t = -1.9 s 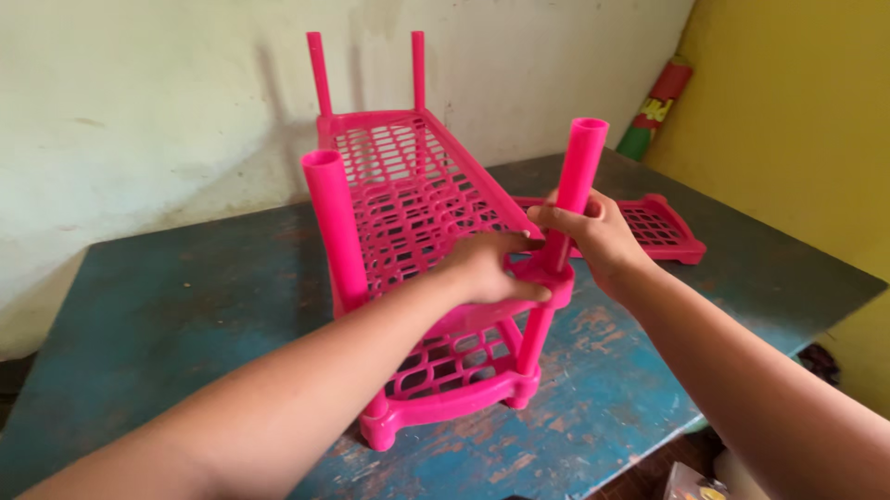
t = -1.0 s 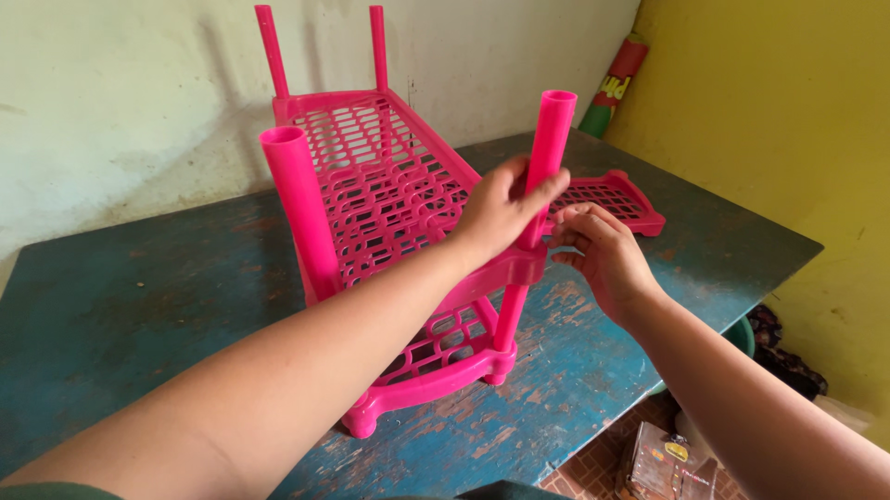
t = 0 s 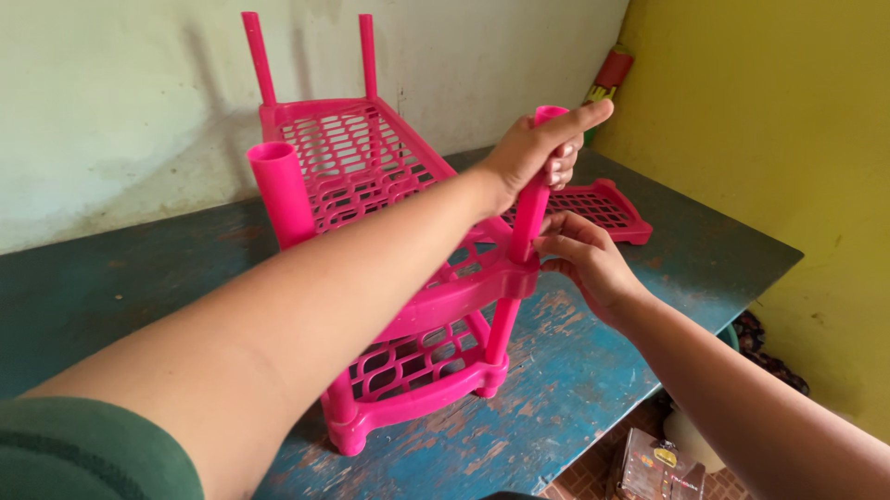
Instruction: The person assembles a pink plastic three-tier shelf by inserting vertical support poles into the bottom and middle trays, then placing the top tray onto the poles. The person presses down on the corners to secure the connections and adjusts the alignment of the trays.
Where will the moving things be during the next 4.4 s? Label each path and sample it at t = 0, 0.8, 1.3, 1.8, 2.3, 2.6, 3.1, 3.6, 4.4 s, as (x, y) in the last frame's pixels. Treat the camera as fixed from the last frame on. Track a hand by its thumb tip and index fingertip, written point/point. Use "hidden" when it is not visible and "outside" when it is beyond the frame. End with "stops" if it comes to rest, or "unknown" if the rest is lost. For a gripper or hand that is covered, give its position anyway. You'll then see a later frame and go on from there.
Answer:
pink plastic two-tier rack: (385, 239) (358, 236) (368, 239) (369, 241) (368, 241) (368, 243) (365, 243) stops
pink plastic support pole: (537, 185) (526, 167) (535, 172) (534, 181) (531, 179) (535, 179) (526, 178) (520, 180) (517, 185)
left hand: (603, 108)/(561, 145) (549, 200)/(479, 157) (483, 307)/(479, 212) (483, 313)/(478, 221) (482, 311)/(470, 239) (487, 310)/(478, 219) (478, 303)/(473, 217) (476, 304)/(469, 217) (461, 318)/(468, 219)
right hand: (544, 239)/(538, 231) (507, 212)/(486, 190) (490, 195)/(527, 210) (495, 192)/(505, 218) (508, 223)/(522, 228) (493, 203)/(525, 220) (476, 197)/(508, 212) (485, 153)/(509, 180) (485, 136)/(512, 162)

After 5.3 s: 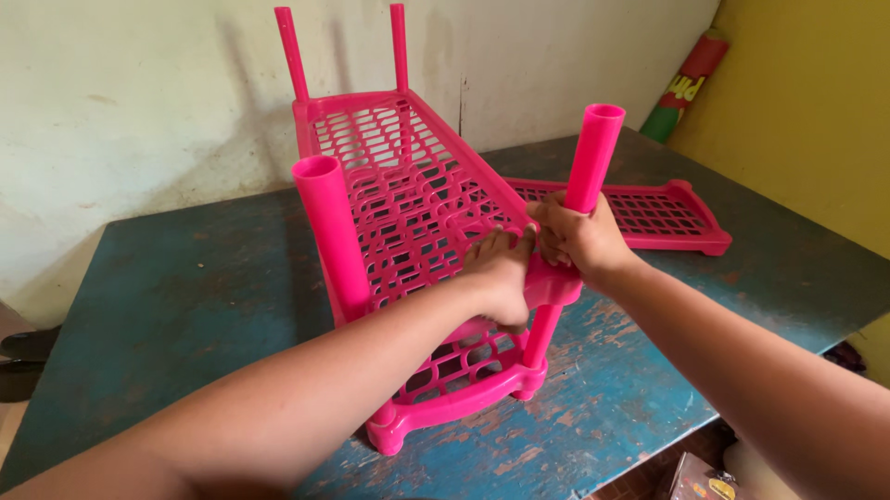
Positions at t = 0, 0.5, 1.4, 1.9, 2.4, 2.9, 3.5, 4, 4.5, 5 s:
pink plastic two-tier rack: (413, 239) (413, 244) (409, 243) (407, 237) (407, 242) (412, 236) (412, 229) (436, 209) (472, 200) (474, 201)
pink plastic support pole: (583, 187) (589, 185) (588, 186) (557, 181) (573, 181) (605, 178) (568, 179) (648, 140) (648, 140) (688, 135)
left hand: (516, 327)/(525, 222) (514, 331)/(523, 222) (509, 325)/(521, 221) (507, 317)/(515, 220) (499, 318)/(513, 222) (497, 310)/(512, 226) (515, 297)/(518, 215) (561, 259)/(586, 235) (505, 213)/(456, 170) (523, 204)/(483, 212)
right hand: (534, 208)/(560, 230) (535, 198)/(545, 224) (542, 176)/(547, 210) (526, 181)/(559, 199) (532, 163)/(541, 198) (513, 211)/(547, 219) (522, 194)/(535, 204) (584, 212)/(609, 199) (598, 216)/(652, 195) (628, 159)/(626, 165)

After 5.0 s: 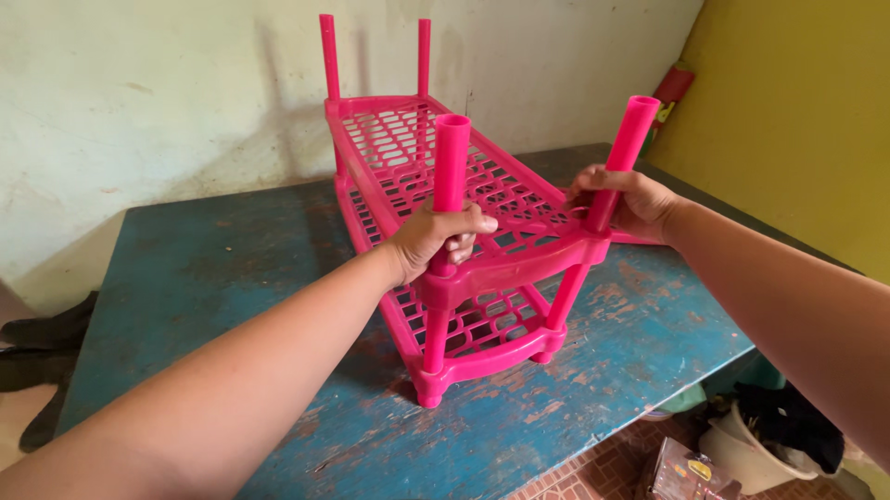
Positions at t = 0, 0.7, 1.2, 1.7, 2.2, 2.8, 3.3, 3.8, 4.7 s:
pink plastic two-tier rack: hidden hidden hidden hidden hidden (475, 214) (384, 214) (346, 233) (345, 239)
pink plastic support pole: (619, 167) (614, 159) (614, 156) (610, 157) (468, 143) stops
left hand: (492, 223)/(455, 230) (481, 221)/(457, 232) (474, 220)/(450, 231) (492, 218)/(471, 236) (588, 201)/(579, 221) (454, 274)/(493, 228) (465, 267)/(463, 234) (442, 274)/(434, 249) (410, 257)/(407, 238)
right hand: (593, 183)/(591, 189) (586, 172)/(591, 184) (575, 168)/(602, 186) (579, 178)/(594, 188) (582, 301)/(582, 238) (567, 270)/(575, 273) (597, 255)/(593, 239) (560, 233)/(557, 201) (525, 207)/(533, 197)

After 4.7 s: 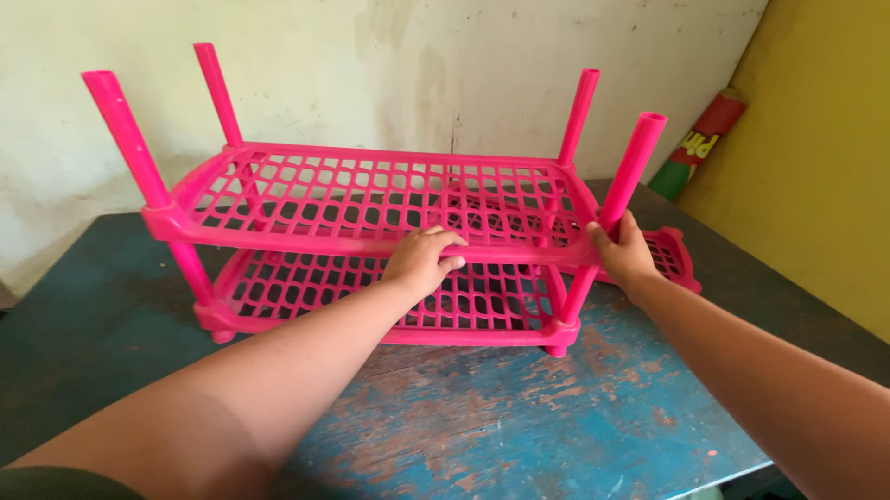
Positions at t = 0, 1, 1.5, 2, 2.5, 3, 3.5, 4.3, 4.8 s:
pink plastic two-tier rack: (389, 239) (319, 301) stops
pink plastic lattice tray: (563, 240) (563, 240) (563, 240) (563, 240) (552, 288) (535, 278) (534, 278) (611, 270) (628, 250)
left hand: (463, 263)/(462, 244) (437, 301)/(461, 285) (532, 294)/(553, 291) (569, 388)/(604, 365) (566, 405)/(596, 380) (563, 399)/(593, 377) (554, 395)/(592, 379) (565, 382)/(595, 366) (581, 389)/(606, 384)
right hand: (589, 224)/(600, 214) (632, 248)/(628, 231) (584, 268)/(578, 259) (587, 328)/(581, 324) (590, 344)/(583, 351) (588, 330)/(575, 331) (594, 319)/(579, 325) (609, 305)/(607, 297) (654, 283)/(640, 276)

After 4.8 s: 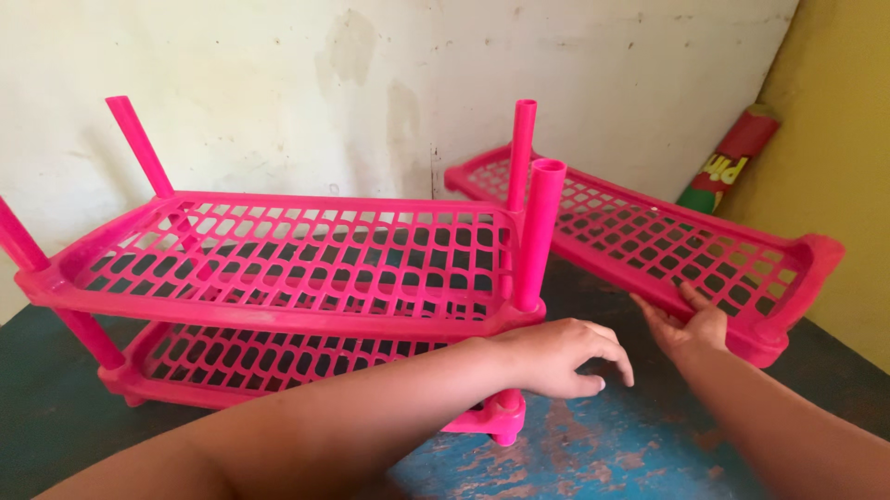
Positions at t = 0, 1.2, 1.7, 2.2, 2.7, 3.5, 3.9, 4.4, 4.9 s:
pink plastic lattice tray: (626, 232) (795, 106) (811, 104) (773, 76) (674, 85) (521, 106) (525, 127) (532, 124) (525, 116)
left hand: (596, 390)/(623, 386) (667, 343)/(697, 338) (653, 324)/(680, 329) (638, 331)/(664, 331) (592, 317)/(610, 310) (534, 126)/(524, 129) (521, 142)/(514, 145) (524, 132)/(521, 134) (538, 117)/(532, 125)
right hand: (686, 286)/(670, 279) outside outside outside/(869, 181) (842, 175)/(792, 157) (836, 136)/(768, 146) (828, 129)/(778, 137) (886, 123)/(797, 149) (885, 139)/(799, 142)

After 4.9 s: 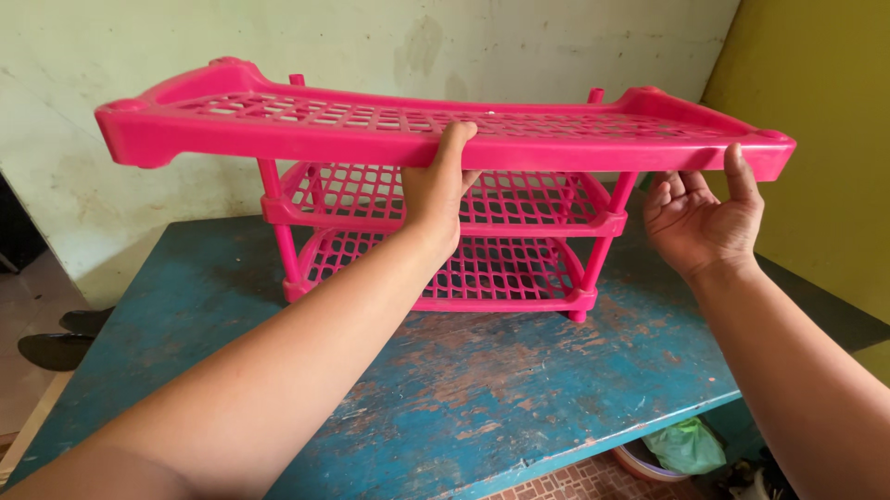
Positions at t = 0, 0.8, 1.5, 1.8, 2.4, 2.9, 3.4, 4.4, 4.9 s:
pink plastic lattice tray: (452, 122) (500, 88) (458, 172) (482, 190) (525, 166) (537, 149) (568, 131) (550, 107) (559, 102)
left hand: (468, 126)/(464, 133) (411, 44)/(422, 50) (383, 123)/(413, 134) (403, 131)/(434, 145) (389, 193)/(407, 214) (324, 227)/(382, 243) (426, 195)/(443, 201) (271, 120)/(333, 144) (289, 160)/(267, 157)
right hand: (743, 143)/(685, 148) (757, 214)/(707, 181) (642, 259)/(619, 259) (601, 254)/(596, 259) (608, 220)/(603, 232) (610, 190)/(598, 191) (565, 165)/(584, 166) (577, 127)/(575, 134) (580, 118)/(574, 124)

